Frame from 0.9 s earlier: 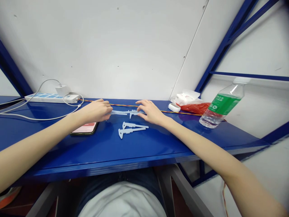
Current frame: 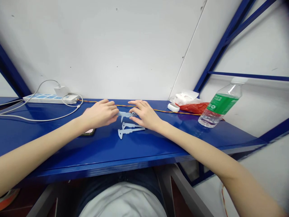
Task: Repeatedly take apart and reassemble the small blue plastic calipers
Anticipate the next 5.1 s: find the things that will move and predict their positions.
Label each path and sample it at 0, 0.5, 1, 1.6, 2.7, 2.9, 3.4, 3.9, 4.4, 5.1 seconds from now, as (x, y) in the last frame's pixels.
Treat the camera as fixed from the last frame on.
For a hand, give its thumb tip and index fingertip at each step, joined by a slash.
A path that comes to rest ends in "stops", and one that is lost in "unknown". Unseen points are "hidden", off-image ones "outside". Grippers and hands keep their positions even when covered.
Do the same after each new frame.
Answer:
light blue caliper main scale: (123, 114) (123, 110) (126, 116) (125, 111) (135, 123) stops
light blue caliper sliding jaw: (127, 115) (130, 111) (127, 117) (129, 112) (130, 122) stops
light blue caliper main scale: (117, 115) (117, 115) (117, 115) (117, 115) (115, 119) (115, 118) (116, 116) (116, 113) (119, 111) (125, 114)
light blue caliper sliding jaw: hidden hidden hidden hidden (137, 113) (137, 113) (139, 113) (137, 113) (133, 112) (130, 114)
left hand: (117, 115)/(113, 118) (117, 115)/(114, 113) (118, 118)/(118, 118) (112, 111)/(112, 112) (110, 118)/(109, 120) (110, 117)/(109, 119) (111, 116)/(109, 117) (111, 113)/(108, 114) (113, 111)/(111, 112) (120, 114)/(116, 115)
right hand: (130, 117)/(129, 114) (134, 113)/(135, 112) (129, 116)/(129, 117) (132, 113)/(134, 113) (141, 114)/(141, 113) (142, 114)/(143, 115) (144, 113)/(144, 115) (144, 112)/(143, 115) (139, 110)/(139, 113) (131, 116)/(130, 114)

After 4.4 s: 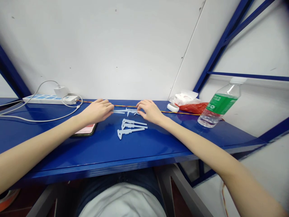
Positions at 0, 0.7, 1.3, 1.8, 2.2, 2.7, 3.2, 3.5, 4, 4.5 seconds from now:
light blue caliper main scale: (118, 111) (125, 114) (127, 112) (126, 115) (127, 109) (133, 119) stops
light blue caliper sliding jaw: (133, 112) (129, 114) (129, 113) (128, 116) (130, 110) (129, 119) stops
left hand: (113, 111)/(110, 112) (120, 114)/(116, 115) (121, 119)/(117, 116) (119, 118)/(120, 116) (115, 112)/(114, 112) (112, 115)/(112, 112) (113, 115)/(113, 113) (111, 116)/(109, 119) (112, 115)/(110, 117) (115, 111)/(113, 112)
right hand: (139, 110)/(138, 113) (130, 116)/(130, 114) (131, 114)/(133, 113) (129, 116)/(130, 116) (132, 112)/(135, 112) (132, 120)/(134, 120) (140, 114)/(140, 114) (140, 115)/(140, 115) (139, 114)/(140, 115) (135, 113)/(135, 112)

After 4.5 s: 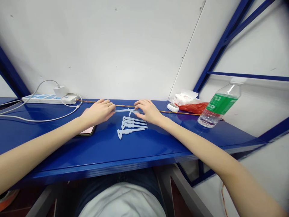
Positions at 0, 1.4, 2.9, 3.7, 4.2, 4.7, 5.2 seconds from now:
light blue caliper main scale: (121, 111) (129, 112) (134, 119) (132, 114) (123, 108) (118, 115) (118, 115)
light blue caliper sliding jaw: (135, 112) (130, 113) (130, 118) (129, 114) (135, 111) (136, 115) hidden
left hand: (115, 111)/(113, 112) (123, 119)/(120, 118) (112, 115)/(110, 117) (124, 115)/(120, 121) (117, 109)/(112, 113) (110, 110)/(108, 112) (120, 116)/(118, 119)
right hand: (135, 113)/(135, 112) (130, 116)/(131, 114) (132, 125)/(133, 122) (131, 117)/(132, 115) (136, 113)/(137, 112) (134, 117)/(135, 115) (132, 118)/(133, 117)

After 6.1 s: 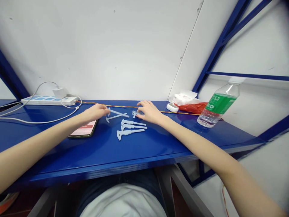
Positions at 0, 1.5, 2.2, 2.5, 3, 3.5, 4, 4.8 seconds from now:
light blue caliper main scale: (130, 131) (130, 131) (130, 131) (130, 131) (130, 131) (130, 131) (127, 132) (129, 116)
light blue caliper sliding jaw: (126, 133) (126, 133) (126, 133) (126, 133) (126, 133) (126, 133) (126, 133) (133, 117)
light blue caliper main scale: (134, 127) (134, 127) (132, 121) (131, 117) (121, 110) (118, 120) hidden hidden
light blue caliper sliding jaw: (129, 126) (129, 126) (129, 121) (129, 117) (139, 114) (136, 118) hidden hidden
light blue caliper main scale: (134, 123) (119, 111) (119, 114) (119, 115) (119, 118) stops
light blue caliper sliding jaw: (129, 122) (137, 113) hidden hidden hidden hidden hidden hidden
left hand: (111, 111)/(108, 116) (110, 111)/(105, 116) (123, 123)/(120, 125) (125, 119)/(118, 124) (111, 110)/(107, 114) (115, 120)/(112, 118) (111, 116)/(110, 115) (121, 116)/(116, 121)
right hand: (137, 115)/(138, 114) (138, 114)/(138, 112) (131, 123)/(131, 122) (128, 121)/(128, 117) (136, 115)/(137, 115) (134, 120)/(136, 119) (127, 138)/(126, 130) (132, 119)/(132, 117)

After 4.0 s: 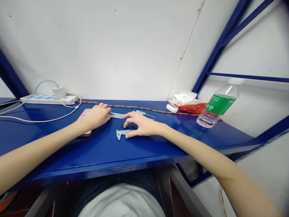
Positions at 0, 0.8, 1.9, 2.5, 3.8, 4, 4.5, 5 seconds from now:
light blue caliper main scale: (127, 131) (128, 115) (119, 122) (118, 124) (120, 115) (120, 115) (123, 116) (126, 117)
light blue caliper sliding jaw: (125, 133) (133, 117) (136, 121) (137, 121) (136, 115) (135, 116) (132, 117) (128, 117)
left hand: (110, 115)/(109, 115) (120, 116)/(115, 120) (112, 120)/(110, 124) (111, 125)/(109, 127) (114, 115)/(110, 116) (114, 116)/(110, 116) (118, 118)/(113, 119) (119, 119)/(116, 118)
right hand: (126, 137)/(125, 130) (132, 118)/(132, 117) (138, 123)/(138, 123) (137, 122)/(138, 122) (136, 117)/(136, 115) (136, 117)/(135, 115) (133, 118)/(132, 117) (129, 119)/(130, 116)

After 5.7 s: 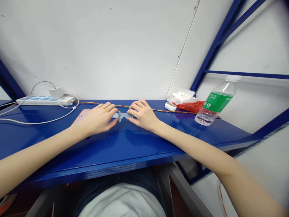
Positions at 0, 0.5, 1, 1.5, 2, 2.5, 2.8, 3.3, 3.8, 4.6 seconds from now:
light blue caliper main scale: (124, 115) (123, 117) (124, 112) (131, 126) stops
light blue caliper sliding jaw: (126, 115) (125, 118) (128, 112) (127, 126) stops
light blue caliper sliding jaw: hidden hidden hidden hidden (135, 116) (136, 118) (135, 119) (132, 116) (127, 116) (126, 117)
light blue caliper main scale: (116, 117) (116, 117) (116, 117) (116, 117) (116, 117) (114, 117) (116, 116) (116, 115) (121, 117) (123, 116)
left hand: (117, 118)/(116, 115) (113, 119)/(114, 119) (112, 114)/(111, 116) (109, 118)/(108, 117) (106, 118)/(105, 121) (108, 117)/(106, 117) (109, 117)/(107, 117) (110, 116)/(108, 116) (114, 117)/(112, 118) (118, 117)/(115, 117)
right hand: (127, 117)/(128, 116) (125, 119)/(126, 118) (129, 115)/(131, 113) (128, 126)/(132, 126) (138, 117)/(139, 116) (137, 119)/(138, 119) (137, 120)/(138, 121) (135, 117)/(134, 115) (129, 119)/(129, 117) (127, 119)/(127, 118)

